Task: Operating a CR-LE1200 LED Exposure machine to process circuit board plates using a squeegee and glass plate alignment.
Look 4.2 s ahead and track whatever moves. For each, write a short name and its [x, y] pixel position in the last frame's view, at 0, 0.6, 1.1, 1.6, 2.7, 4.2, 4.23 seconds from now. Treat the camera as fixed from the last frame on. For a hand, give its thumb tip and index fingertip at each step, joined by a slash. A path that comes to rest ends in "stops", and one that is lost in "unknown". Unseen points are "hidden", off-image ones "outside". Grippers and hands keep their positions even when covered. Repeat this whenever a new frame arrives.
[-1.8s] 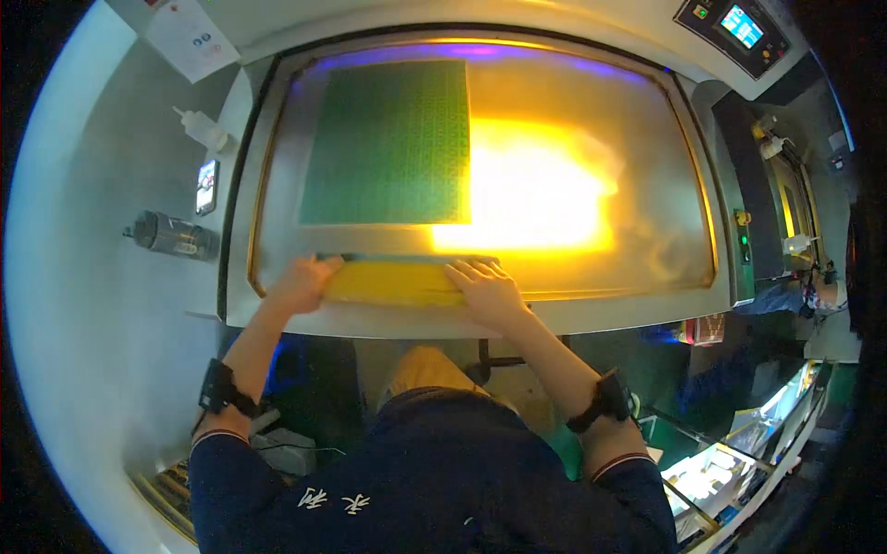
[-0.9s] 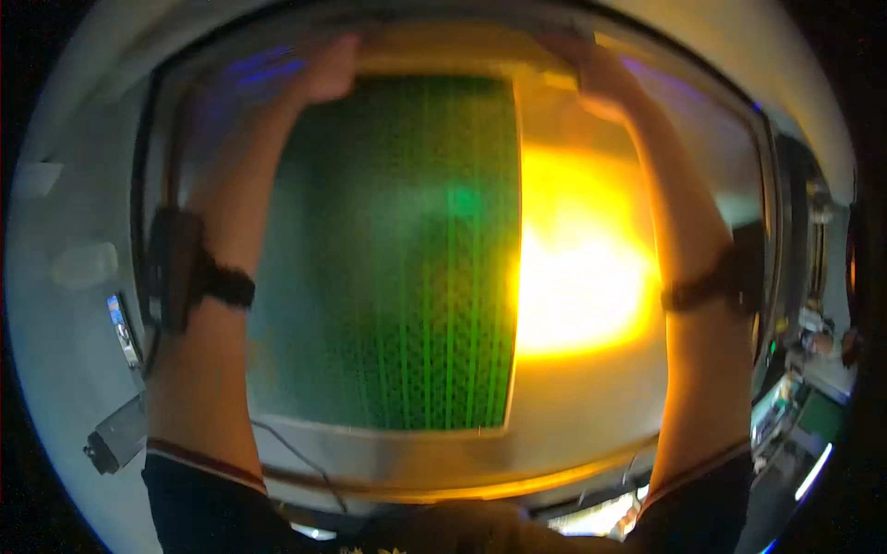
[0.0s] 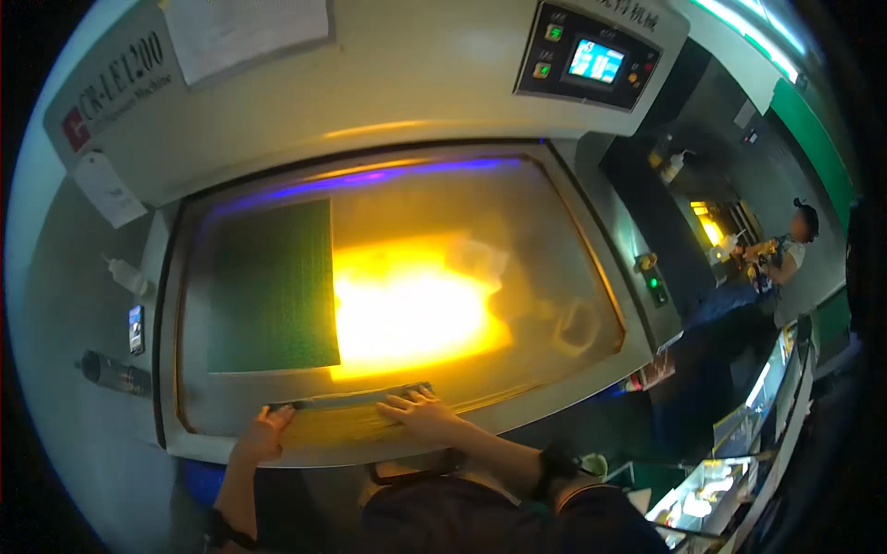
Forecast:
yellow squeegee: [346, 418] [456, 448] hidden hidden hidden [394, 407] [394, 407]
left hand: [282, 440]/[297, 412] [418, 471]/[419, 450] [389, 475]/[368, 457] outside/[377, 551] [172, 359]/[166, 354] [310, 488]/[305, 479] [305, 487]/[299, 477]
right hand: [407, 426]/[386, 405] [535, 468]/[526, 451] [628, 337]/[635, 316] [638, 297]/[664, 284] [416, 405]/[420, 381] [371, 248]/[377, 232] [364, 248]/[370, 232]

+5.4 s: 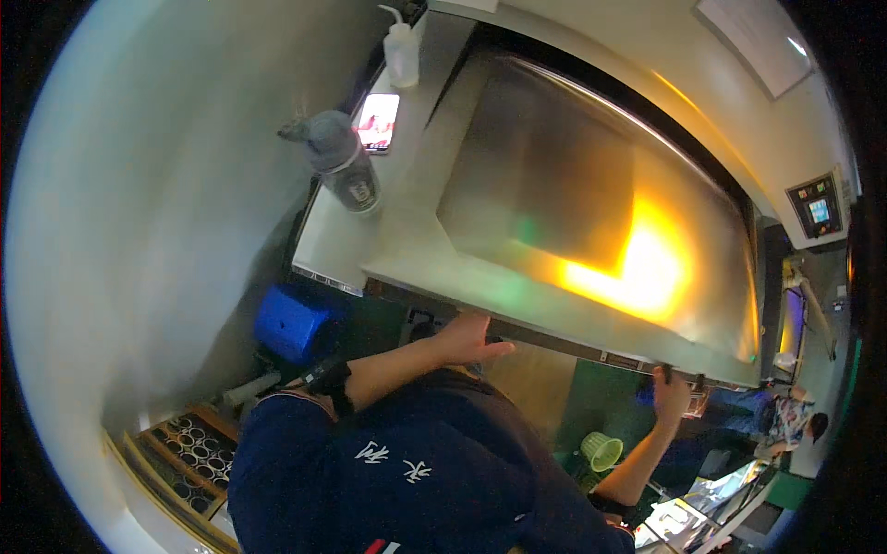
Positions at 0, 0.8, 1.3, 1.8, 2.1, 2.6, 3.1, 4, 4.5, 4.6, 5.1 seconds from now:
green circuit board: hidden hidden hidden outside outside outside outside [573, 227] [577, 205] stops
dark circuit board: [568, 201] [585, 228] [592, 241] [600, 386] [537, 544] outside hidden hidden hidden hidden hidden
exposure drawer frame with clear lid and handle: [596, 215] [796, 279] [788, 281] [732, 226] [732, 226] [732, 226] [732, 226] [732, 226] [639, 192] [631, 218] [596, 229]
left hand: [502, 347]/[497, 304] [486, 279]/[535, 178] [584, 174]/[618, 103] [585, 208]/[578, 157] [532, 318]/[545, 297] [466, 420]/[493, 415] [479, 385]/[501, 367] [538, 292]/[546, 262] [555, 301]/[561, 267] [571, 342]/[579, 311] [550, 293]/[554, 267]
right hand: [657, 369]/[666, 371] [612, 302]/[634, 295] [589, 296]/[605, 304] [538, 438]/[531, 434] [472, 505]/[471, 496] outside outside [699, 330]/[726, 332] [748, 356]/[764, 353] [711, 380]/[724, 375] [585, 395]/[600, 389]

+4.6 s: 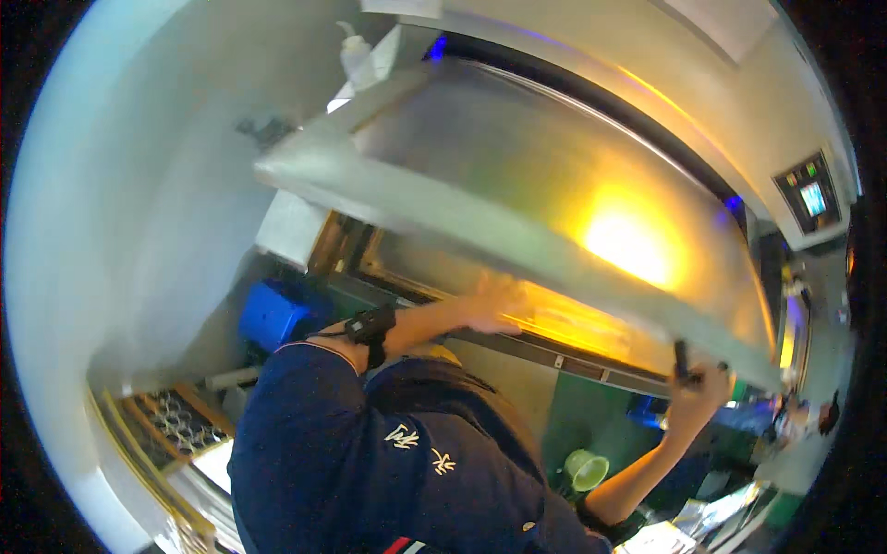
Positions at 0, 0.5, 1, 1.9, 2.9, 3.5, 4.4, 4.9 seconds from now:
yellow squeegee: hidden hidden hidden hidden hidden hidden [544, 413] [502, 293]
exposure drawer frame with clear lid and handle: [568, 194] [561, 225] [554, 238] stops
left hand: [514, 330]/[524, 299] [497, 281]/[501, 256] [487, 287]/[495, 257] [490, 288]/[497, 257] [551, 340]/[545, 310] [538, 341]/[535, 311] [542, 387]/[544, 343] [439, 286]/[468, 263]
right hand: [676, 371]/[692, 365] [548, 398]/[567, 393] [536, 415]/[538, 406] [532, 420]/[532, 410] [571, 447]/[565, 441] [577, 392]/[581, 381] [602, 450]/[596, 436] [552, 317]/[546, 294]

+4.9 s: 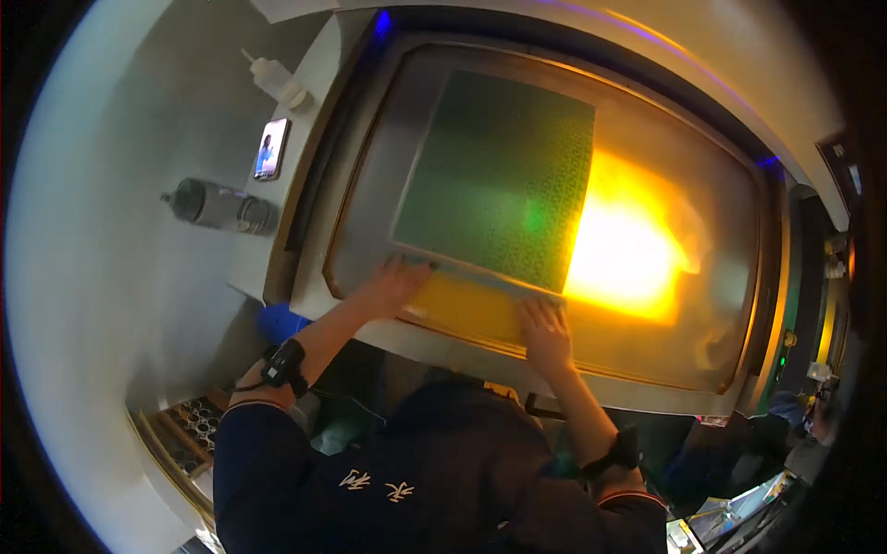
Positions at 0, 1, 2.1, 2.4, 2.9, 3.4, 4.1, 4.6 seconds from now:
yellow squeegee: [468, 305] [493, 134] [561, 99] [573, 170] [533, 384] [563, 396] hidden hidden
left hand: [400, 301]/[429, 273] [430, 125]/[456, 104] [513, 101]/[521, 89] [516, 163]/[535, 135] [455, 378]/[486, 348] [509, 413]/[516, 397] [477, 410]/[464, 379] [458, 451]/[442, 429]
right hand: [530, 330]/[522, 304] [555, 156]/[539, 128] [623, 117]/[605, 92] [629, 195]/[617, 172] [593, 394]/[580, 367] [612, 452]/[616, 431] [747, 390]/[762, 381] [762, 355]/[771, 363]

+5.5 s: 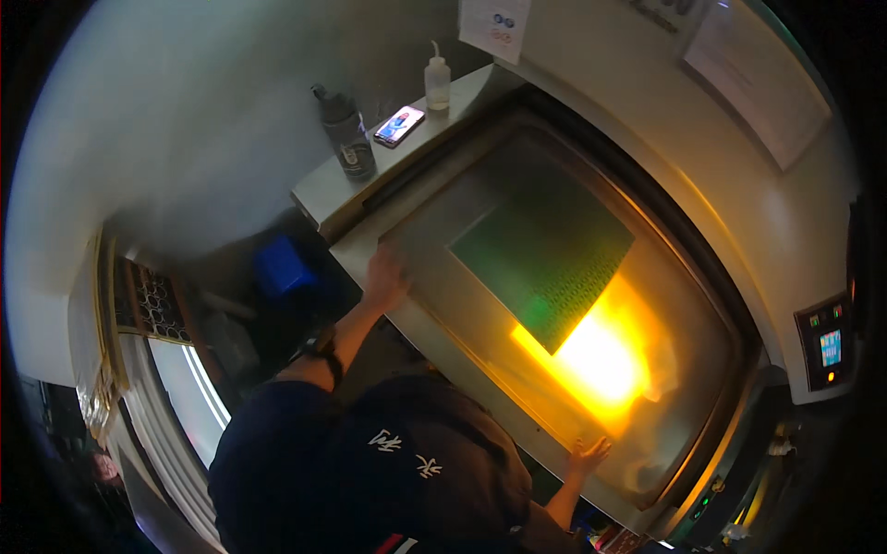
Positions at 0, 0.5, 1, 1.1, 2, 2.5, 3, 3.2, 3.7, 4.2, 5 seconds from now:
green circuit board: hidden hidden hidden hidden hidden [542, 240] [542, 240] [542, 240] [542, 240] [543, 243] [505, 294]
exposure drawer frame with clear lid and handle: hidden hidden hidden hidden [636, 224] [580, 250] [540, 258] [532, 252] [567, 202] [639, 146] outside
left hand: [411, 280]/[405, 255] [479, 289]/[486, 264] [483, 280]/[483, 252] [477, 299]/[475, 269] [373, 380]/[374, 372] [328, 320]/[329, 310] [377, 341]/[395, 329] [438, 304]/[445, 290] [477, 256]/[450, 218] [457, 233]/[445, 213] [414, 284]/[425, 276]
right hand: [581, 444]/[608, 441] [528, 482]/[556, 488] [529, 475]/[534, 478] [549, 451]/[545, 457] [626, 321]/[645, 312] [567, 380]/[592, 371] [536, 450]/[563, 458] [567, 473]/[592, 482] [711, 460]/[709, 472] [799, 421]/[816, 421] [518, 410]/[513, 412]

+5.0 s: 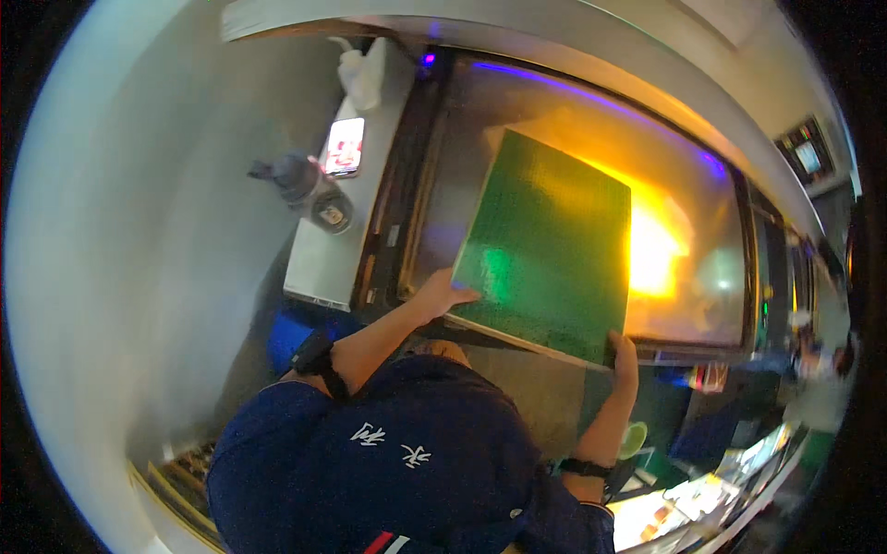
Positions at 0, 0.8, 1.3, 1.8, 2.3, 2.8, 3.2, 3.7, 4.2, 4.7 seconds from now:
green circuit board: [547, 247] outside [460, 553] hidden hidden hidden hidden hidden hidden hidden
dark circuit board: hidden outside outside [660, 415] [566, 216] [551, 178] stops
exposure drawer frame with clear lid and handle: [610, 48] [610, 48] [610, 48] [610, 48] [610, 48] [615, 59] [602, 151] [568, 210] [558, 204] [555, 210]
left hand: [476, 295]/[474, 279] [563, 541]/[572, 534] outside [585, 394]/[589, 395] [553, 310]/[559, 292] [522, 244]/[524, 212] [557, 272]/[562, 241] [601, 355]/[618, 340] [513, 235]/[507, 206] [510, 235]/[505, 205]
right hand: [614, 330]/[607, 333] [428, 532]/[428, 523] [450, 533]/[438, 523] [564, 461]/[564, 440] [613, 303]/[610, 294] [818, 259]/[836, 251] [776, 304]/[788, 301] [646, 379]/[656, 377] [615, 390]/[629, 385] [613, 385]/[624, 381]

